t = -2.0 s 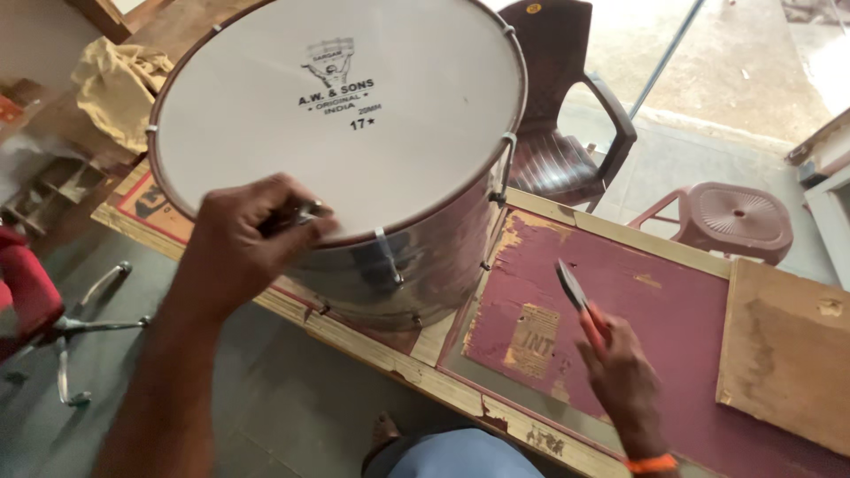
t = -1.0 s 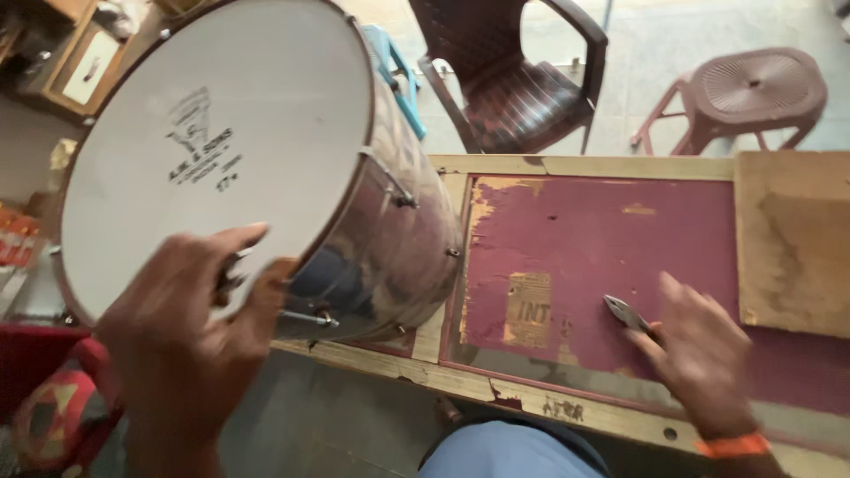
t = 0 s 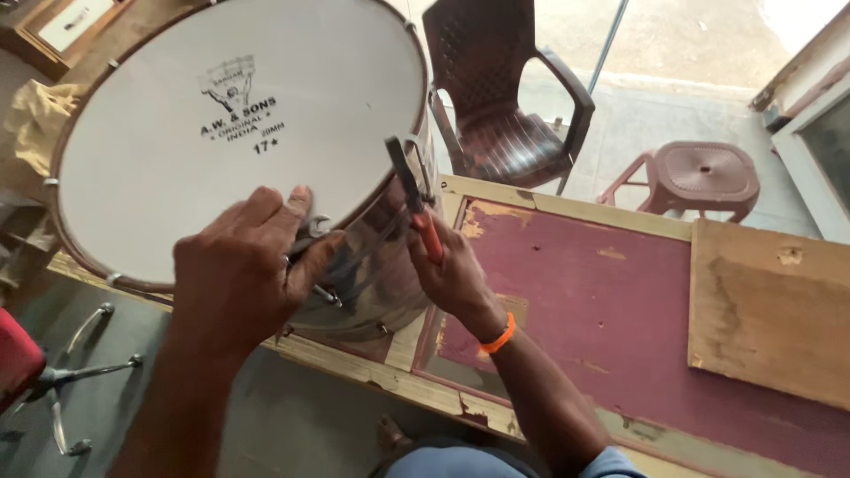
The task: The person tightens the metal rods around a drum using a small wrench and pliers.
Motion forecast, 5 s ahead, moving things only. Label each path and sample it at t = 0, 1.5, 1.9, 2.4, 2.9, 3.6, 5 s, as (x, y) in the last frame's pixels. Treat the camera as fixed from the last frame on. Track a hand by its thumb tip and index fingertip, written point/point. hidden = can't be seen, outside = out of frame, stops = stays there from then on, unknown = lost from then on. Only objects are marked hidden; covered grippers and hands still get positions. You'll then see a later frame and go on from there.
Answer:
red-handled pliers: (418, 212) (620, 372) stops
small steel wrench: (303, 239) (541, 275) (475, 217) (451, 207) (482, 194) (451, 176) (493, 233)
left hand: (338, 241)/(303, 192) (557, 285)/(543, 229) (410, 142)/(386, 142) (409, 150)/(408, 138) (399, 158)/(406, 145) (406, 150)/(412, 144) (294, 263)/(209, 187)
right hand: (418, 243)/(417, 238) (526, 277)/(545, 262) (504, 218)/(503, 212) (448, 231)/(449, 227) (529, 179)/(513, 185) (476, 143)/(463, 141) (519, 209)/(512, 208)

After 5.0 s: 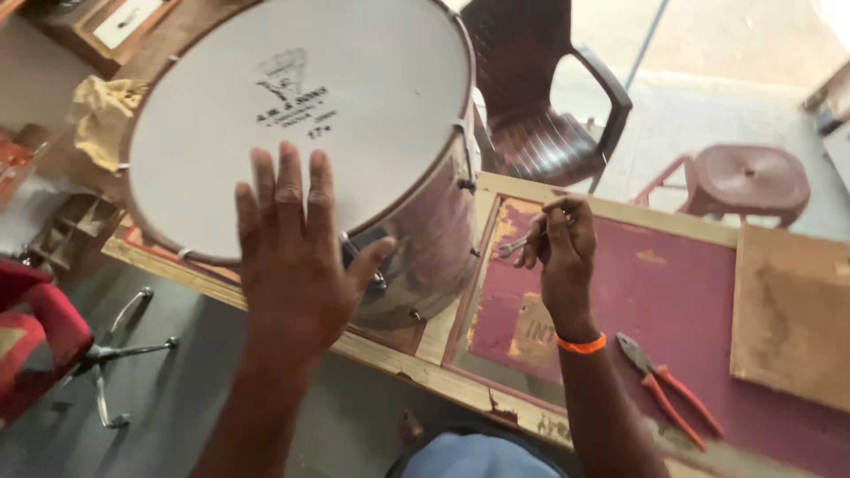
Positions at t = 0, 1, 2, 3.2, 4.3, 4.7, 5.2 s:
metal drum with white head: (312, 153) (310, 173) (322, 154) stops
small steel wrench: (529, 239) hidden (520, 219) hidden (501, 200) (482, 175) (497, 206)
left hand: (343, 258)/(272, 183) (129, 194)/(144, 197) (467, 137)/(455, 137) (454, 147)/(440, 152) (448, 151)/(444, 148) (451, 156)/(448, 148) (446, 157)/(442, 152)
right hand: (556, 214)/(549, 214) (355, 286)/(372, 288) (546, 226)/(539, 226) (546, 188)/(538, 191) (521, 217)/(517, 217) (505, 143)/(494, 148) (503, 224)/(501, 226)

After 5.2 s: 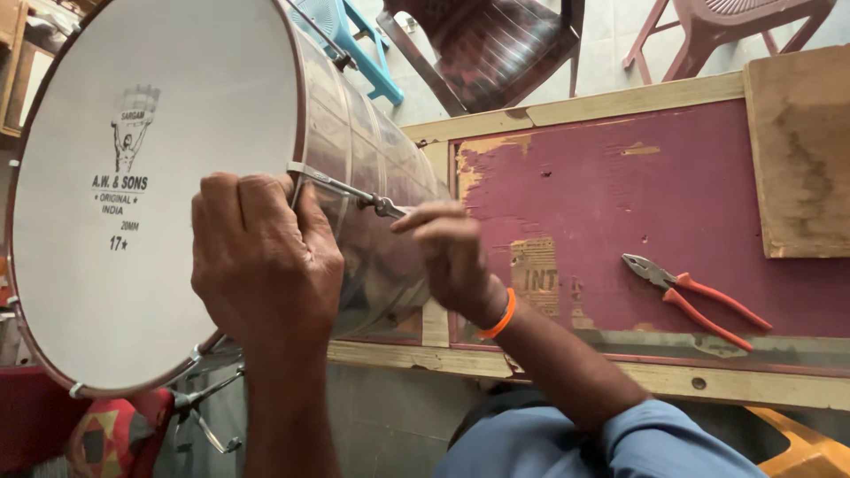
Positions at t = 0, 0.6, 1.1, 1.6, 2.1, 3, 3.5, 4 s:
red-handled pliers: (681, 292) (681, 292) (689, 299) (648, 266) (528, 122) (616, 247) (658, 261) (658, 261)
small steel wrench: (405, 215) (385, 288) (368, 353) (259, 259) (272, 240) (149, 268) hidden hidden
left hand: (307, 193)/(287, 204) (370, 252)/(341, 242) (383, 345)/(400, 354) (294, 259)/(249, 243) (300, 241)/(258, 255) (162, 271)/(181, 280) (100, 425)/(107, 400) (66, 354)/(66, 348)
right hand: (419, 237)/(420, 237) (474, 215)/(467, 221) (677, 311)/(715, 257) (644, 280)/(624, 247) (455, 139)/(458, 131) (613, 262)/(631, 232) (395, 213)/(388, 174) (280, 341)/(291, 327)

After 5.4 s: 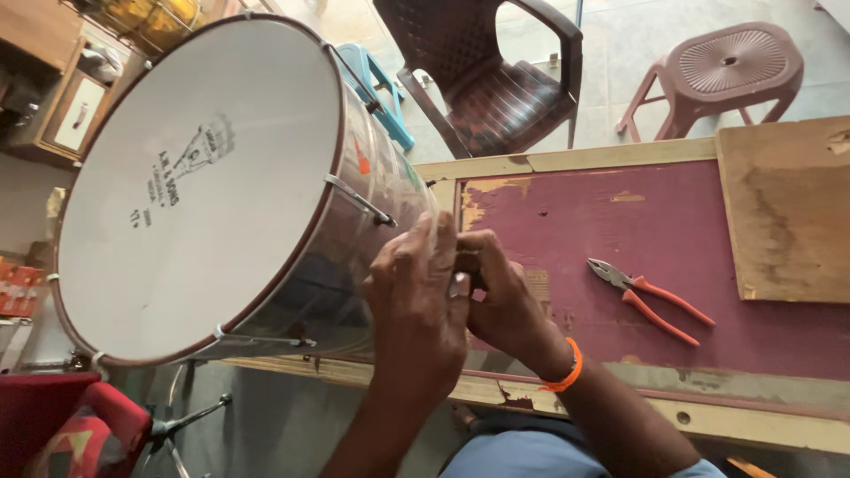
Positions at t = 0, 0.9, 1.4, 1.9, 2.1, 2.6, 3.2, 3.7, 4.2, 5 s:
small steel wrench: (461, 281) (446, 230) (402, 231) (431, 192) (422, 227) (406, 187) (402, 226) (437, 216) (413, 181) (430, 317)
left hand: (460, 274)/(443, 211) (337, 182)/(311, 193) (334, 182)/(311, 200) (322, 188)/(304, 197) (317, 191)/(303, 182) (327, 201)/(313, 180) (322, 193)/(310, 172) (326, 195)/(312, 176) (329, 198)/(312, 179) (425, 320)/(444, 331)
right hand: (440, 281)/(451, 244) (460, 217)/(464, 210) (417, 255)/(414, 252) (458, 158)/(445, 159) (459, 232)/(454, 231) (425, 145)/(411, 151) (416, 249)/(417, 251) (468, 203)/(463, 204) (429, 152)/(422, 153) (644, 329)/(672, 273)

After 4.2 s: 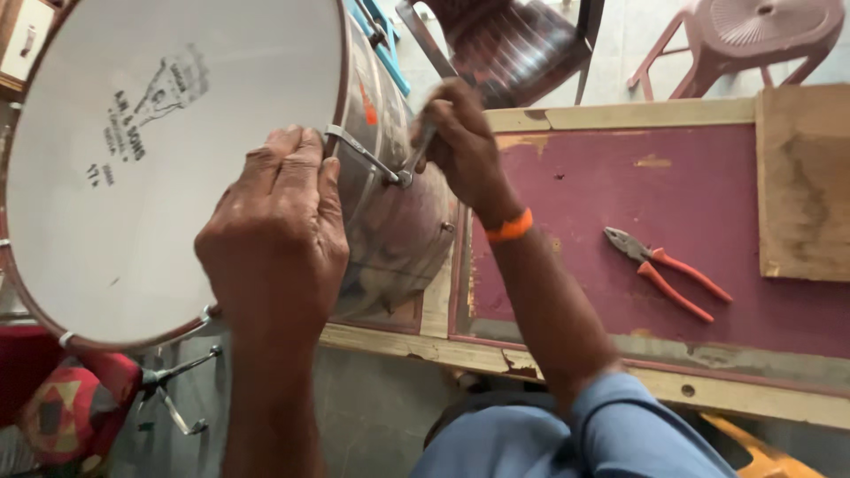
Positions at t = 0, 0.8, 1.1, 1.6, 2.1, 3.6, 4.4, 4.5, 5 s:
metal drum with white head: (223, 166) (223, 166) (223, 166) (223, 166) (223, 166) (224, 203) (223, 179) stops
red-handled pliers: (656, 266) (656, 266) (641, 263) (495, 149) (478, 63) (625, 278) stops
small steel wrench: (420, 149) (442, 301) (145, 285) (301, 191) (283, 207) (358, 53) (478, 156) (483, 170) (460, 164)
left hand: (329, 168)/(310, 144) (436, 305)/(457, 316) (206, 272)/(218, 258) (327, 190)/(286, 195) (305, 195)/(280, 195) (88, 386)/(41, 369) (315, 163)/(298, 169) (338, 123)/(312, 145) (343, 121)/(326, 115)
right hand: (438, 115)/(430, 116) (652, 308)/(687, 252) (654, 307)/(677, 271) (491, 171)/(476, 168) (436, 83)/(423, 90) (364, 59)/(354, 59) (478, 150)/(485, 123) (494, 148)/(489, 141) (477, 166)/(474, 161)

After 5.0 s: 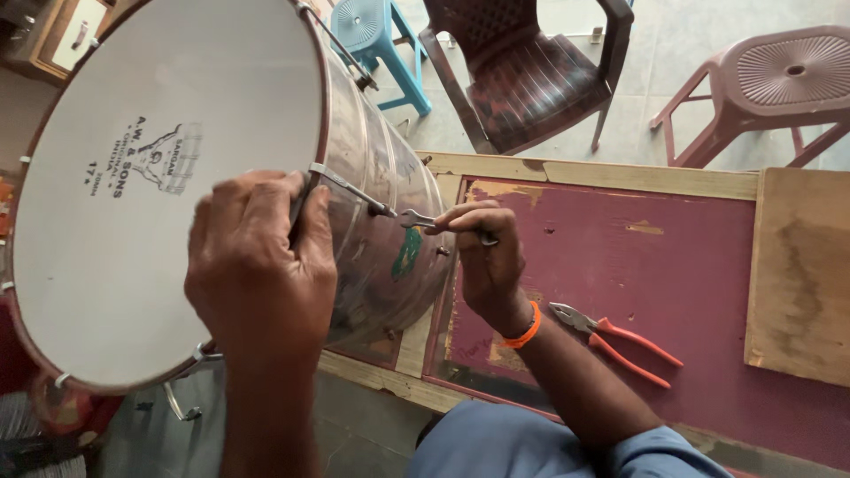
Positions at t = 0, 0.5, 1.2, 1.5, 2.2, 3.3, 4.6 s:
red-handled pliers: (604, 337) (604, 337) (604, 337) (604, 337) (604, 337) (523, 261) (580, 244)
small steel wrench: (445, 226) (411, 193) (423, 219) (416, 194) (495, 357) (268, 259) (287, 200)
left hand: (316, 191)/(296, 187) (313, 183)/(297, 178) (312, 208)/(270, 182) (308, 208)/(269, 183) (458, 350)/(477, 329) (299, 264)/(248, 242) (298, 205)/(304, 177)
right hand: (463, 229)/(459, 224) (447, 154)/(431, 161) (443, 237)/(438, 240) (444, 170)/(428, 175) (499, 344)/(498, 333) (525, 285)/(521, 270) (593, 269)/(603, 255)

